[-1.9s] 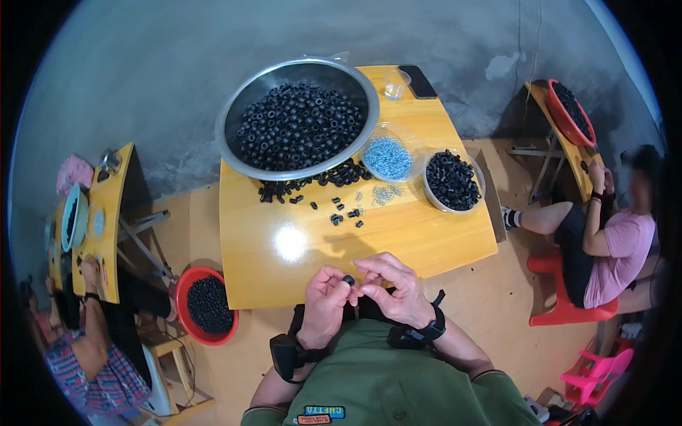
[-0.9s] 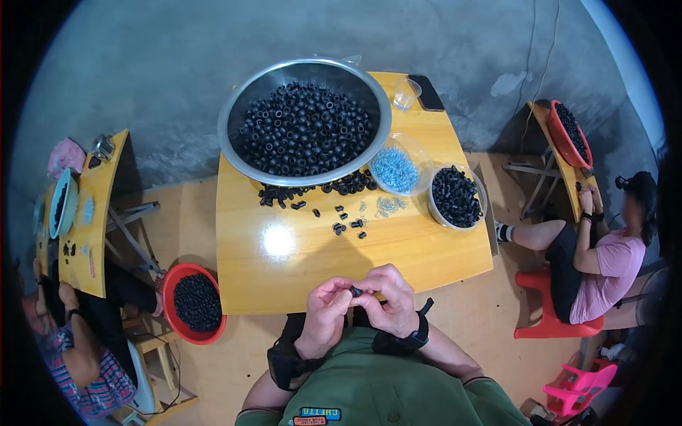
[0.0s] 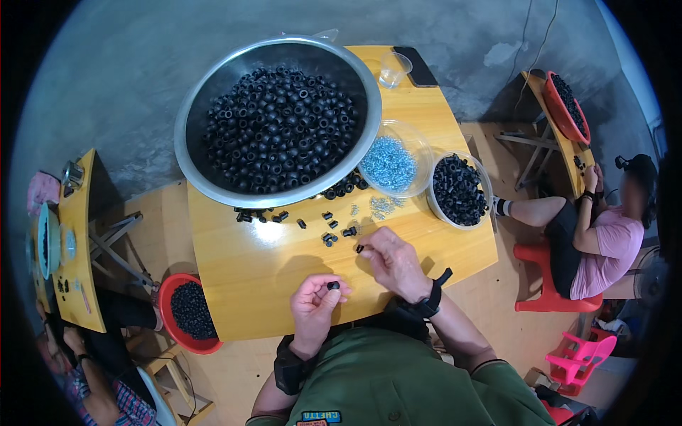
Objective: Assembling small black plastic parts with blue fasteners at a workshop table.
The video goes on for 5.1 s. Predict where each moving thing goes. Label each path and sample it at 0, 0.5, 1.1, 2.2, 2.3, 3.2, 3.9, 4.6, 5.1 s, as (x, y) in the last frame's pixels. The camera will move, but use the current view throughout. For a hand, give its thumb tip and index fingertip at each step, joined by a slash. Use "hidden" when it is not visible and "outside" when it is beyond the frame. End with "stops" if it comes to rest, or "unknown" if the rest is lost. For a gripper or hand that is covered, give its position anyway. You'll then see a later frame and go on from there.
black round plastic housing: (334, 285) (340, 284) (350, 304) (340, 303) (340, 301) (344, 295) (365, 311) (371, 323) (375, 327)
small black plastic plunger: (360, 248) (359, 248) (359, 248) (359, 248) (359, 248) (370, 289) (376, 319) (382, 329) (383, 333)
left hand: (339, 288)/(338, 278) (344, 289)/(343, 275) (353, 309)/(349, 299) (342, 305)/(341, 299) (342, 303)/(341, 297) (346, 300)/(347, 290) (366, 316)/(368, 307) (373, 323)/(371, 317) (376, 328)/(375, 322)
right hand: (368, 255)/(364, 247) (367, 235)/(365, 228) (371, 298)/(373, 296) (382, 268)/(383, 259) (383, 248)/(381, 239) (368, 292)/(372, 284) (380, 313)/(378, 311) (385, 323)/(385, 321) (386, 331)/(389, 329)

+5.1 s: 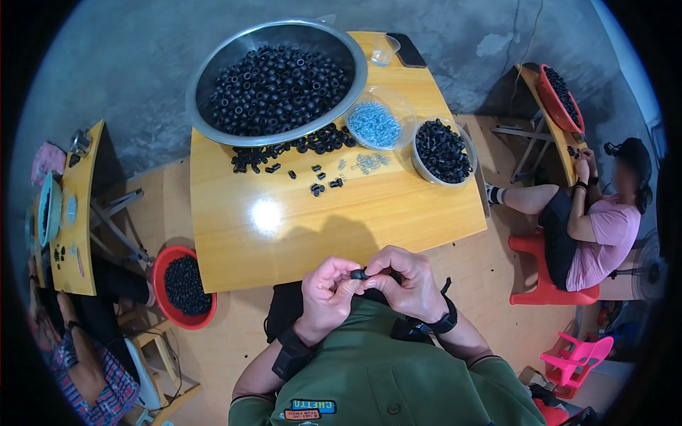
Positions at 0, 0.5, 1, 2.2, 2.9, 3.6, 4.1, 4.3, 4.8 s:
right hand: (368, 277)/(371, 275) (369, 280)/(374, 275) (371, 274)/(372, 273) (363, 279)/(370, 274) (366, 271)/(369, 275) (366, 272)/(352, 273) (355, 262)/(336, 264) (359, 260)/(337, 270) (355, 262)/(336, 274)

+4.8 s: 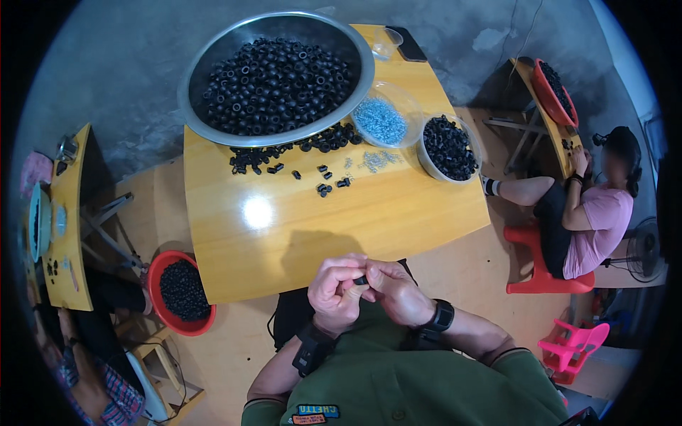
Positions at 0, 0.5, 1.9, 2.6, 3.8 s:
black round plastic housing: (360, 280) (351, 276) (345, 264) (343, 253) (350, 286)
left hand: (362, 279)/(358, 273) (355, 274)/(351, 271) (354, 268)/(352, 259) (348, 256)/(357, 236) (357, 292)/(355, 278)
right hand: (369, 265)/(349, 278) (360, 261)/(341, 278) (352, 261)/(337, 263) (349, 248)/(335, 249) (363, 275)/(344, 288)

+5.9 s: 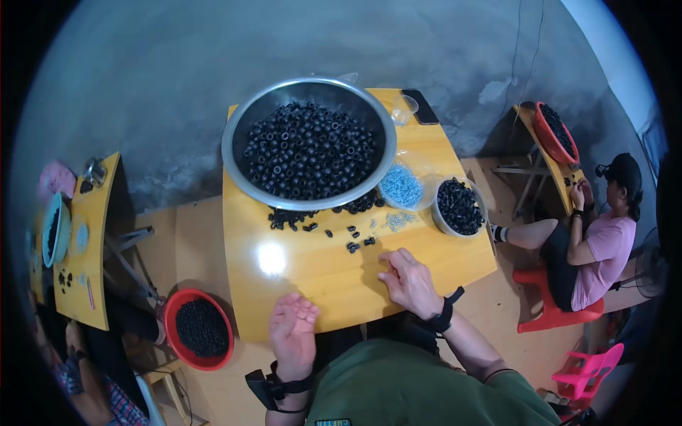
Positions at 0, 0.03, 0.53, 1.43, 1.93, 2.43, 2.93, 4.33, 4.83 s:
black round plastic housing: hidden hidden hidden hidden hidden (359, 230) (356, 291) hidden (345, 287)
left hand: (280, 309)/(289, 296) (291, 305)/(301, 292) (328, 260)/(334, 247) (356, 285)/(352, 282) (353, 270)/(351, 267) (354, 277)/(351, 274) (344, 290)/(343, 287) (356, 310)/(353, 297) (345, 289)/(344, 280)
right hand: (385, 279)/(385, 266) (387, 273)/(387, 258) (385, 250)/(380, 238) (367, 288)/(363, 278) (371, 225)/(365, 213) (369, 237)/(363, 223) (360, 297)/(359, 283) (382, 322)/(375, 309) (385, 292)/(384, 273)

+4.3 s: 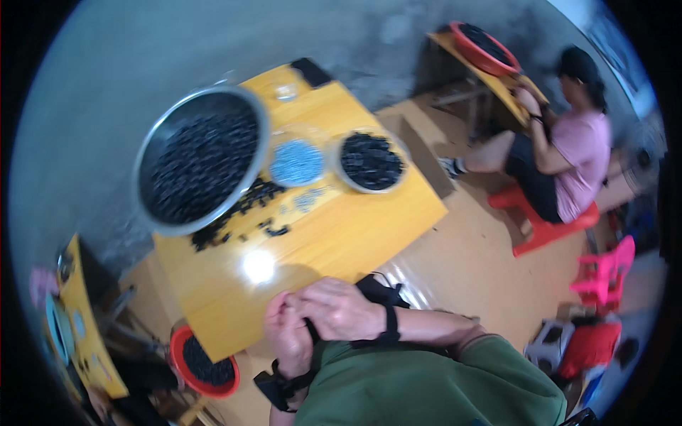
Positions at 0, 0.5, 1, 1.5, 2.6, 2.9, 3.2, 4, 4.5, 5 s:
black round plastic housing: hidden (268, 287) (257, 285) (258, 287) (254, 283) (255, 283) (258, 280) (282, 288) (298, 297) (306, 297)
small black plastic plunger: hidden (287, 228) (287, 228) (287, 228) (287, 229) (293, 228) (312, 235) (293, 291) (309, 300) (312, 295)
left hand: (291, 304)/(285, 293) (268, 289)/(267, 280) (252, 287)/(256, 279) (255, 291)/(258, 283) (255, 287)/(255, 279) (256, 285)/(254, 276) (259, 280)/(257, 273) (287, 290)/(279, 282) (303, 298)/(293, 290) (313, 298)/(307, 291)
right hand: (313, 312)/(296, 303) (307, 280)/(296, 262) (302, 227)/(290, 212) (304, 226)/(294, 216) (301, 234)/(290, 224) (305, 235)/(295, 226) (316, 240)/(313, 231) (300, 290)/(296, 287) (314, 303)/(310, 295) (315, 295)/(315, 290)

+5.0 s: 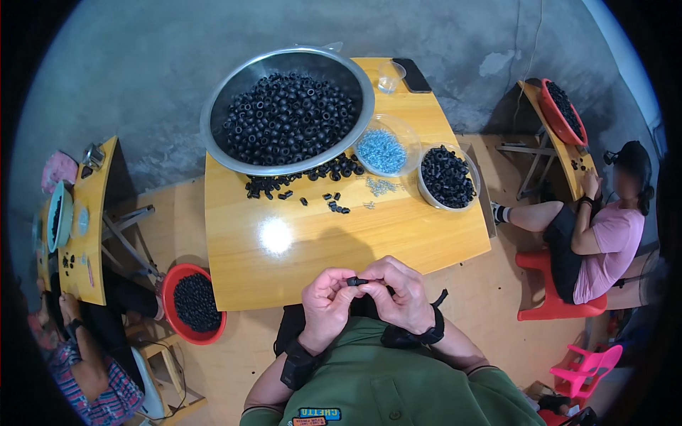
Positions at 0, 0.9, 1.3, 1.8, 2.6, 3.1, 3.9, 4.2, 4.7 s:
black round plastic housing: (353, 281) (363, 286) (364, 296) (367, 292) (363, 283) (359, 285) (360, 278) (354, 288) (341, 306)
left hand: (357, 285)/(355, 276) (365, 288)/(359, 281) (370, 298)/(364, 294) (370, 295)/(366, 289) (367, 289)/(362, 282) (367, 286)/(360, 279) (360, 284)/(360, 270) (353, 293)/(352, 281) (342, 308)/(337, 300)
right hand: (365, 283)/(367, 278) (380, 288)/(378, 283) (374, 297)/(376, 295) (375, 291)/(375, 293) (370, 282)/(371, 280) (365, 282)/(350, 283) (369, 271)/(354, 281) (367, 279)/(356, 296) (348, 300)/(335, 307)

